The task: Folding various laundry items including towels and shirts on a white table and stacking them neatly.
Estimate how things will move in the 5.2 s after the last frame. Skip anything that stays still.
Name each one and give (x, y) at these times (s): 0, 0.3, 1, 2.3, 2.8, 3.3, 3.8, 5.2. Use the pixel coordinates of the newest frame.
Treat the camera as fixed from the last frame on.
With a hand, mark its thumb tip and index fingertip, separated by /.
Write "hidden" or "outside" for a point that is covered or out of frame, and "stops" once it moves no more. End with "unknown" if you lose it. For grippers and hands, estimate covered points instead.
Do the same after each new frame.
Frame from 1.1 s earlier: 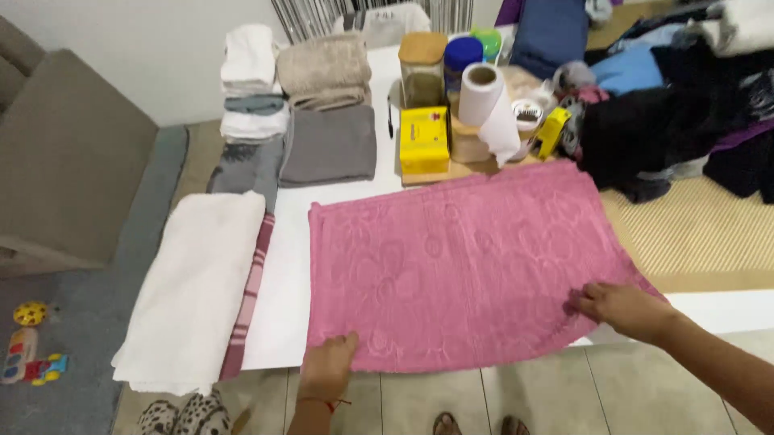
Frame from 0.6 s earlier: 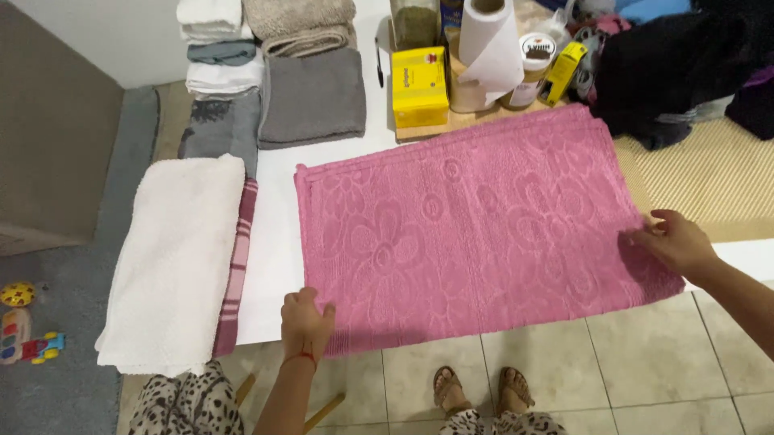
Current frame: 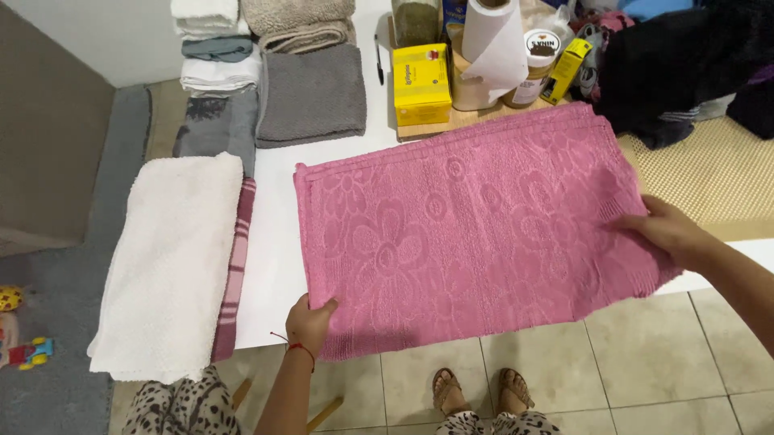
pink floral towel: (469, 236) (426, 239) (370, 240) (387, 203) (405, 181) (513, 99) (479, 210) (172, 195)
left hand: (336, 297)/(328, 303) (344, 312)/(329, 299) (322, 301)/(295, 291) (304, 200)/(305, 195) (425, 164)/(403, 144) (370, 180)/(369, 181) (405, 249)/(409, 237) (60, 289)/(85, 295)
right hand: (605, 224)/(619, 209) (481, 166)/(506, 135) (426, 298)/(415, 265) (453, 168)/(449, 157) (427, 189)/(407, 159) outside/(654, 19) (596, 217)/(589, 207) (189, 71)/(212, 76)

